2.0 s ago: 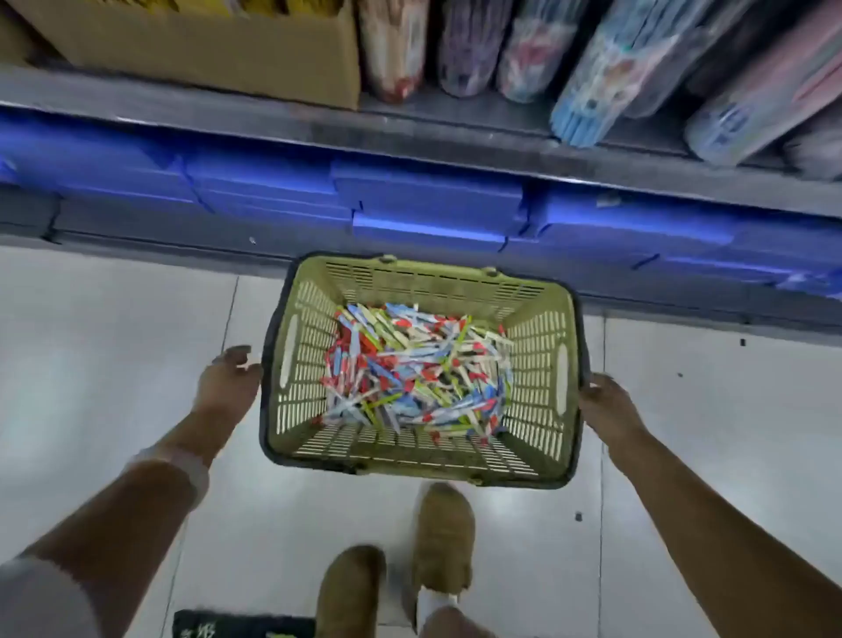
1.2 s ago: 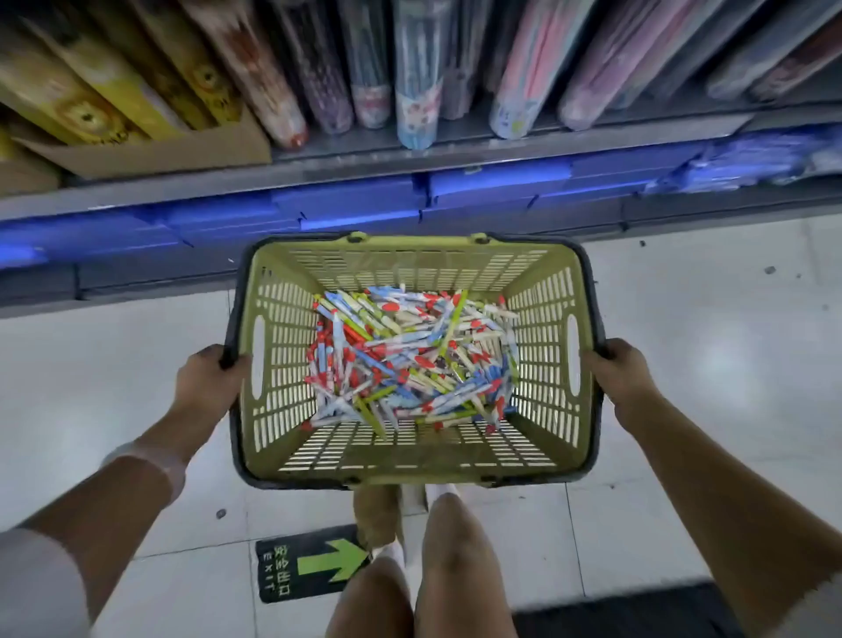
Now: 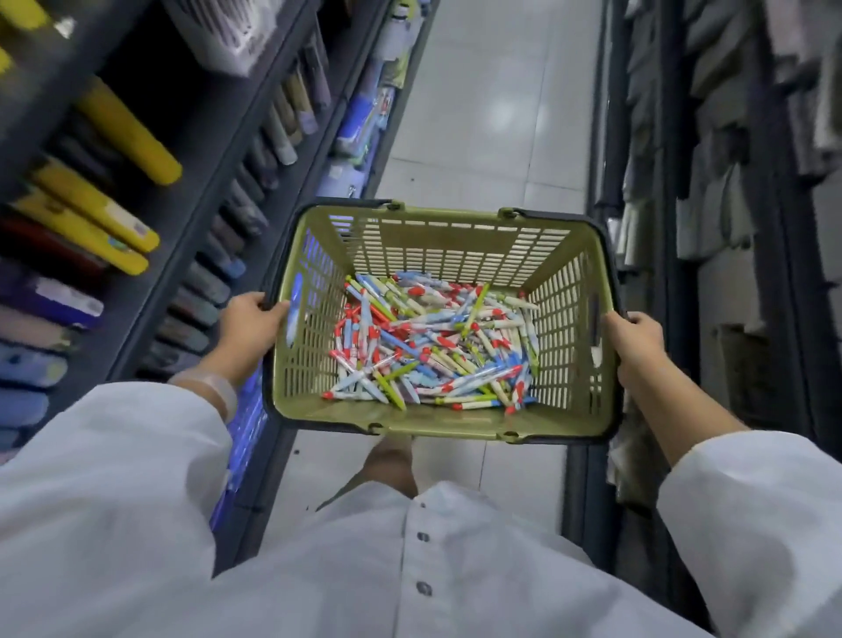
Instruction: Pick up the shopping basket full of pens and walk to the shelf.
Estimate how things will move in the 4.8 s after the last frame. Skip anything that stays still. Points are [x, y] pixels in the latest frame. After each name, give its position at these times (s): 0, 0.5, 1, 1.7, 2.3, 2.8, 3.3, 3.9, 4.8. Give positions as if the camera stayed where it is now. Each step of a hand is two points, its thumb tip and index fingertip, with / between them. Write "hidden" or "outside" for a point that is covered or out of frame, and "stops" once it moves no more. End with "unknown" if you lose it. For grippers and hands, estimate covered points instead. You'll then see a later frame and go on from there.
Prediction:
green shopping basket: [441, 322] [536, 83] outside outside outside outside outside outside outside
left hand: [286, 300]/[278, 313] [426, 37]/[418, 50] outside outside outside outside outside outside outside
right hand: [604, 315]/[602, 320] [670, 80]/[668, 105] outside outside outside outside outside outside outside

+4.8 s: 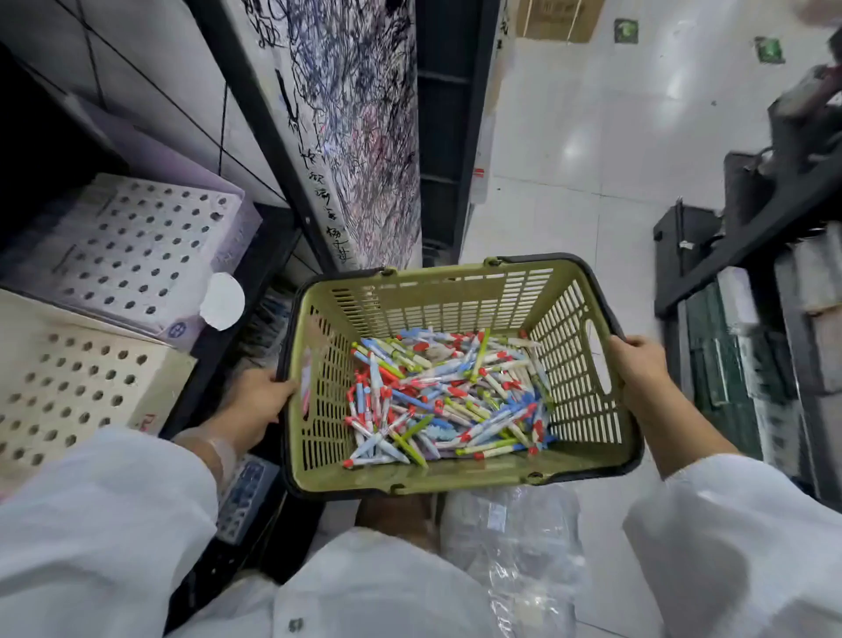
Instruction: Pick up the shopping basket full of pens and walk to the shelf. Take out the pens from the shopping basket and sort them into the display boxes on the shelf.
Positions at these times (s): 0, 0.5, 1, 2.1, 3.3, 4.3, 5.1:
green shopping basket: [457, 379] [439, 320] stops
blue and white pen with red top: hidden hidden hidden hidden [341, 223] [58, 405] outside
blue and pale pink pen with pink top: hidden hidden hidden hidden [375, 312] [34, 552] outside
light blue unicorn pen: hidden hidden hidden hidden [385, 302] [20, 521] outside
green and white pen: hidden hidden hidden hidden hidden [173, 531] [44, 545]
blue and white pen with pink top: hidden hidden hidden hidden hidden [63, 505] outside
blue and white pen with red top: hidden hidden hidden hidden [376, 320] [57, 546] outside
left hand: [295, 381]/[298, 382] [313, 362]/[315, 358] [329, 340]/[333, 325] [404, 346]/[405, 357] [401, 312]/[398, 318] [84, 483]/[113, 482] outside
right hand: [603, 337]/[604, 346] [539, 253]/[542, 261] [450, 324]/[446, 310] [440, 380]/[418, 356] [361, 249]/[359, 269] [57, 428]/[62, 456] outside

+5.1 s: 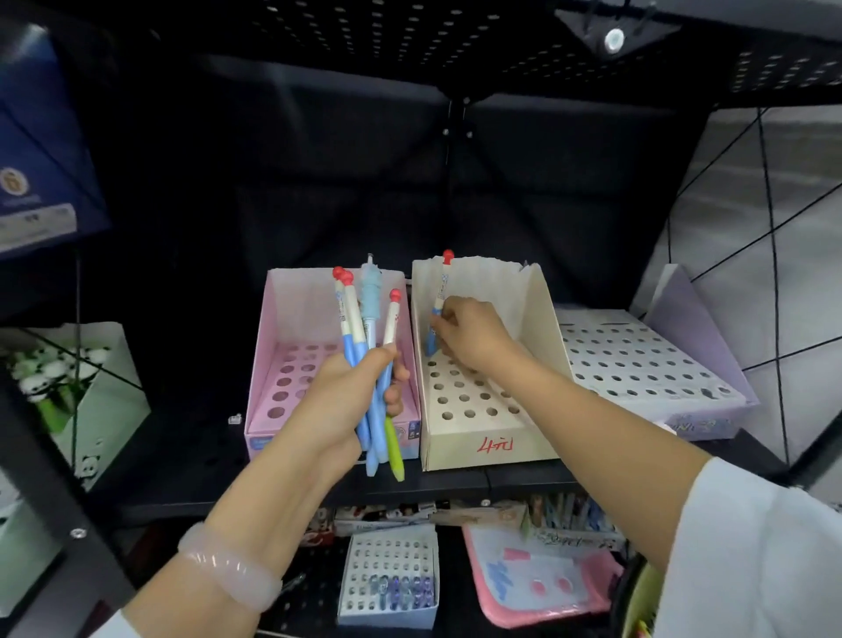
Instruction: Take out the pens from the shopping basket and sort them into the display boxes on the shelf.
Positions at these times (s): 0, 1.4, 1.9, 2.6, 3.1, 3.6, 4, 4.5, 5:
blue and pale pink pen with pink top: [347, 345] [471, 286] [450, 308] stops
light blue unicorn pen: [371, 322] [398, 328] [399, 323] [584, 266] [614, 276] [572, 291] [566, 304] stops
green and white pen: [392, 428] [370, 451] [368, 458] [470, 387] [514, 357] [502, 366] [500, 369] [517, 382] [508, 388]
blue and white pen with pink top: [385, 368] [362, 350] [362, 357] [463, 346] [507, 331] [495, 339] [493, 342] [508, 356] [497, 365]
blue and white pen with red top: [360, 350] [344, 330] [344, 331] [444, 319] [490, 311] [477, 323] [475, 325] [490, 332] [477, 336]
left hand: [394, 343]/[400, 355] [385, 327]/[388, 353] [387, 332]/[390, 355] [481, 305]/[483, 331] [518, 306]/[521, 327] [506, 325]/[509, 334] [506, 325]/[508, 337] [522, 332]/[525, 342] [512, 336]/[525, 353]
right hand: [433, 313]/[440, 329] [472, 264]/[475, 274] [460, 285]/[467, 292] [576, 223]/[555, 237] [590, 253]/[597, 257] [544, 283]/[557, 287] [541, 313]/[546, 299] [571, 364]/[564, 343] [525, 322]/[519, 341]

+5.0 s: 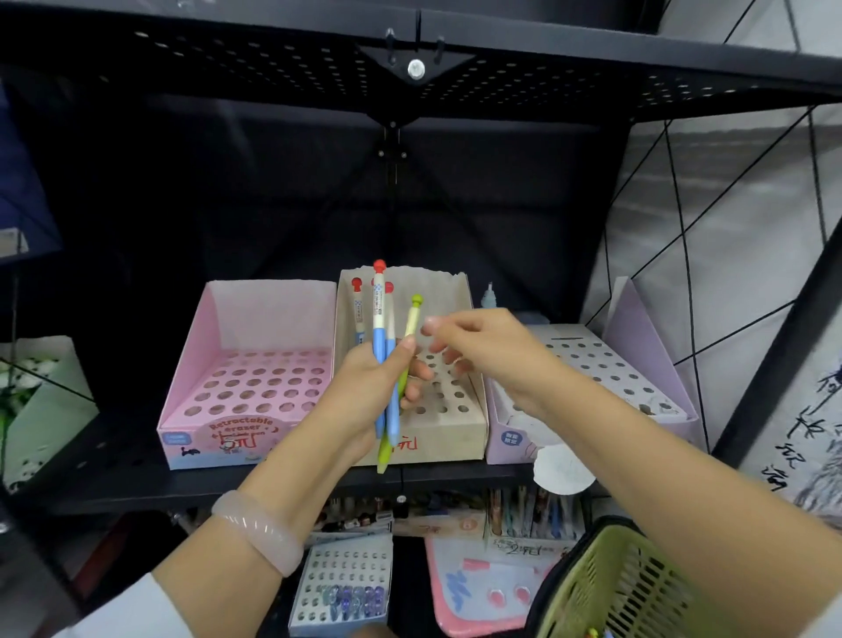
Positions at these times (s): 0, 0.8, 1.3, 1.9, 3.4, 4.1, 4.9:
green and white pen: [400, 381] [412, 297] [395, 323] stops
blue and white pen with pink top: [392, 360] [307, 347] [316, 340] [400, 269] [357, 339] stops
blue and white pen with red top: [379, 335] [293, 337] [300, 340] [297, 330] [395, 282] [376, 336] [376, 336]
left hand: [412, 334]/[425, 350] [309, 336]/[316, 348] [314, 338]/[328, 345] [298, 329]/[323, 337] [306, 362]/[302, 321] [319, 369]/[320, 324] outside
right hand: [421, 321]/[416, 338] [414, 265]/[425, 269] [395, 282]/[408, 287] [408, 243]/[402, 257] [392, 267]/[392, 281] [388, 333]/[388, 324] outside

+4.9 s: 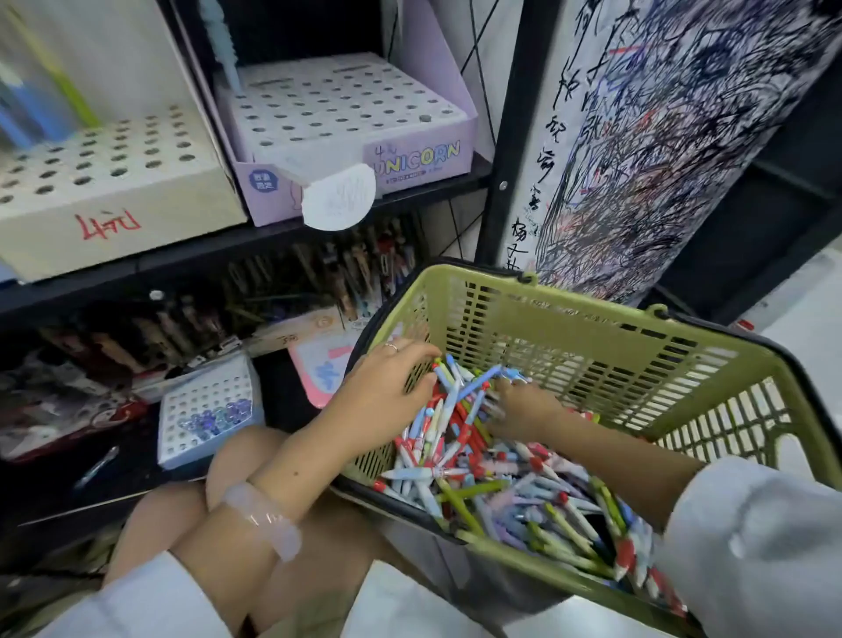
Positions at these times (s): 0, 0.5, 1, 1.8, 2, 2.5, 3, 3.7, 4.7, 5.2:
bunch of green, pink and red pens: hidden hidden [492, 358] [456, 361] [457, 357] [454, 350] [425, 363] [400, 347] [387, 328] [57, 200]
red and blue pen with red top: hidden hidden hidden hidden hidden hidden hidden hidden [455, 317] [154, 168]
blue, red and white patterned pen: hidden hidden hidden hidden hidden hidden hidden hidden [427, 299] [111, 134]
left hand: [435, 365]/[444, 343] [429, 363]/[442, 349] [493, 364]/[485, 344] [452, 328]/[463, 322] [446, 353]/[458, 355] [455, 354]/[461, 362] [448, 354]/[455, 353] [422, 362]/[421, 349] [423, 327]/[435, 322] [137, 183]/[176, 181]
right hand: [485, 420]/[500, 393] [463, 408]/[483, 409] [463, 337]/[468, 345] [452, 321]/[437, 344] [466, 313]/[457, 333] [453, 294]/[465, 332] [425, 284]/[396, 328] [430, 419]/[450, 423] [416, 323]/[413, 351] [104, 170]/[121, 218]

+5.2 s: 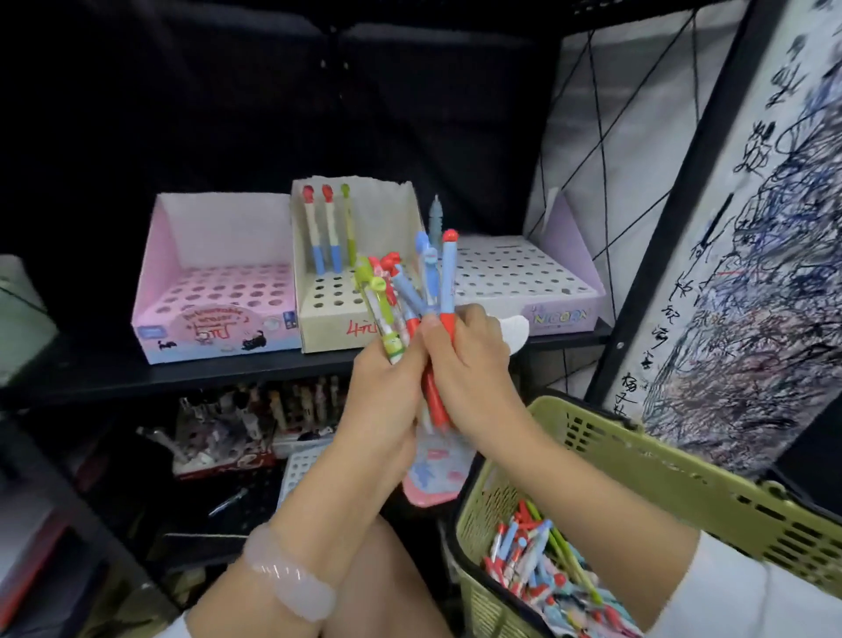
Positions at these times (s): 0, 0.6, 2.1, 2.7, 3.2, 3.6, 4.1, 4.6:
bunch of green, pink and red pens: [392, 322] [294, 257] [252, 238] [255, 237] [224, 225] [78, 235] [97, 267] [114, 253]
red and blue pen with red top: [446, 316] [323, 229] [375, 212] [373, 225] stops
blue, red and white patterned pen: [429, 296] [322, 249] [285, 242] [291, 241] [321, 189] [209, 195] [186, 239] [148, 202]
left hand: [431, 320]/[450, 322] [323, 256]/[332, 274] [279, 234]/[280, 228] [284, 233]/[287, 229] [254, 219]/[255, 222] [114, 229]/[118, 228] [127, 258]/[133, 259] [145, 241]/[154, 238]
right hand: [429, 315]/[407, 334] [318, 200]/[313, 260] [373, 225]/[389, 241] [303, 193]/[301, 214] [321, 160]/[319, 175] [200, 181]/[214, 177] [186, 240]/[190, 240] [134, 218]/[128, 233]

